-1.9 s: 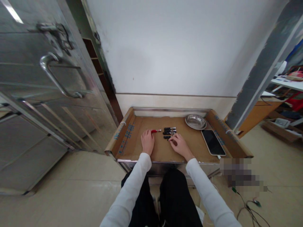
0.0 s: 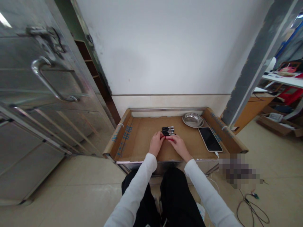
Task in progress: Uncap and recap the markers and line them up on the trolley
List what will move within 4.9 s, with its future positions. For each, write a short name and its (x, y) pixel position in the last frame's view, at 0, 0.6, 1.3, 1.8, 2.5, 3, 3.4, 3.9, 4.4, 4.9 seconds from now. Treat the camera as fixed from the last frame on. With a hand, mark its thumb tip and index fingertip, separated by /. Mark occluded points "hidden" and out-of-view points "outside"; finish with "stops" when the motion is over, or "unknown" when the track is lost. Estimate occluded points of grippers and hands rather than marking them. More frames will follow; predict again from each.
left hand: (164, 137)/(164, 137) (168, 142)/(168, 142) (165, 137)/(165, 136) (157, 133)/(158, 129) (157, 134)/(158, 130) (159, 135)/(161, 134) (165, 140)/(167, 139) (166, 137)/(166, 138) (164, 136)/(165, 136) (163, 131)/(165, 128)
right hand: (169, 140)/(166, 139) (171, 141)/(169, 141) (173, 135)/(174, 132) (178, 134)/(177, 129) (179, 135)/(177, 131) (177, 136)/(174, 134) (174, 138)/(172, 137) (172, 137)/(172, 138) (172, 138)/(172, 138) (171, 135)/(171, 135)

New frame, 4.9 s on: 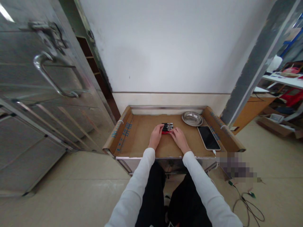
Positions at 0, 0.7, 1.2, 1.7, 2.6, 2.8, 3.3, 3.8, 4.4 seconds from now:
red marker: (167, 132) (168, 132) (167, 132) (167, 134) hidden hidden (151, 127) stops
left hand: (162, 128)/(164, 126) (166, 131)/(168, 130) (167, 131)/(168, 129) (170, 136)/(170, 133) (165, 130)/(166, 127) (159, 127)/(159, 126) (164, 132)/(167, 131) stops
right hand: (170, 133)/(170, 132) (172, 130)/(170, 130) (168, 133)/(166, 132) (174, 129)/(172, 128) (169, 136)/(167, 123) (173, 132)/(169, 128) (173, 132)/(171, 132) stops

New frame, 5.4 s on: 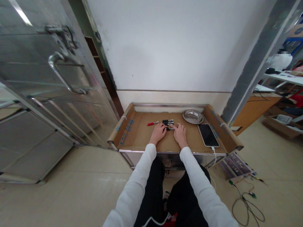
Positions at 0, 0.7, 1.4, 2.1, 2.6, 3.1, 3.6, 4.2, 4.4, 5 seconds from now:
black marker: (169, 129) (168, 129) (169, 128) (163, 125) (164, 123) (168, 127) stops
left hand: (166, 129)/(168, 127) (163, 127)/(164, 128) (167, 129)/(168, 129) (161, 125)/(162, 125) (163, 123)/(164, 122) (165, 125)/(166, 123) (168, 128)/(169, 126) stops
right hand: (176, 129)/(171, 126) (176, 128)/(176, 128) (170, 129)/(168, 128) (167, 132)/(167, 131) (170, 131)/(171, 131) (173, 128)/(173, 129) (173, 127)/(170, 127) (172, 128)/(170, 126) (172, 128)/(168, 127) (177, 126)/(174, 125)

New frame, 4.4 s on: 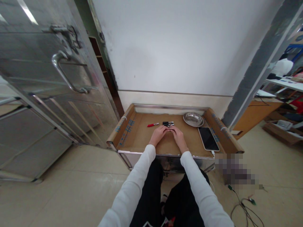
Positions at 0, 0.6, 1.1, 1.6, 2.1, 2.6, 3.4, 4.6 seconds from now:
black marker: (169, 129) (169, 131) (167, 128) (162, 127) (156, 126) (156, 126) (151, 128) (151, 128)
left hand: (169, 131)/(169, 130) (169, 132)/(169, 130) (168, 130)/(169, 128) (159, 125)/(159, 124) (155, 126)/(157, 125) (154, 127)/(156, 125) (168, 131)/(170, 126) (167, 130)/(168, 129)
right hand: (172, 130)/(169, 129) (177, 128)/(174, 127) (172, 131)/(169, 126) (176, 131)/(173, 128) (176, 133)/(176, 130) (177, 132)/(176, 130) (179, 130)/(177, 130) (187, 128)/(186, 126)

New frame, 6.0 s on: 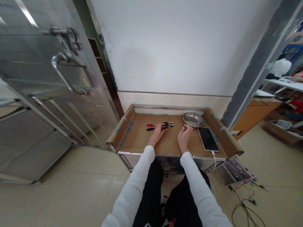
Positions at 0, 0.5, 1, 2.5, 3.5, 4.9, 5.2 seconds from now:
black marker: (164, 127) (169, 132) (169, 132) (169, 132) (168, 132) (160, 127) (153, 130)
small black marker cap: (185, 126) (186, 126) (180, 126) (171, 128) hidden hidden hidden
left hand: (163, 129)/(165, 125) (160, 125)/(161, 121) (163, 127)/(165, 124) (167, 130)/(168, 128) (167, 130)/(168, 126) (161, 129)/(161, 125) (153, 132)/(154, 129)
right hand: (184, 128)/(184, 126) (186, 128)/(186, 126) (181, 127)/(179, 126) (172, 130)/(169, 128) (171, 131)/(167, 130) (172, 132)/(171, 122) (174, 132)/(175, 124)

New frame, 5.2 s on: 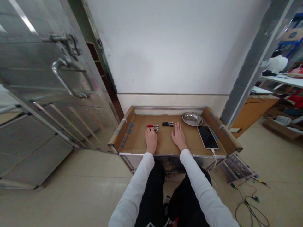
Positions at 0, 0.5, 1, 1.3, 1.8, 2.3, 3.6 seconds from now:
black marker: (168, 125) (168, 125) (168, 125) (169, 125) (169, 127) (171, 129) (171, 131)
left hand: (153, 132)/(155, 130) (163, 134)/(163, 128) (169, 136)/(170, 133) (168, 130)/(169, 127) (167, 130)/(168, 129) (169, 131)/(171, 126) (169, 131)/(170, 129)
right hand: (174, 132)/(175, 123) (174, 132)/(175, 126) (173, 133)/(170, 126) (173, 132)/(171, 127) (174, 131)/(173, 130) (176, 129)/(175, 129) (177, 128)/(176, 129)

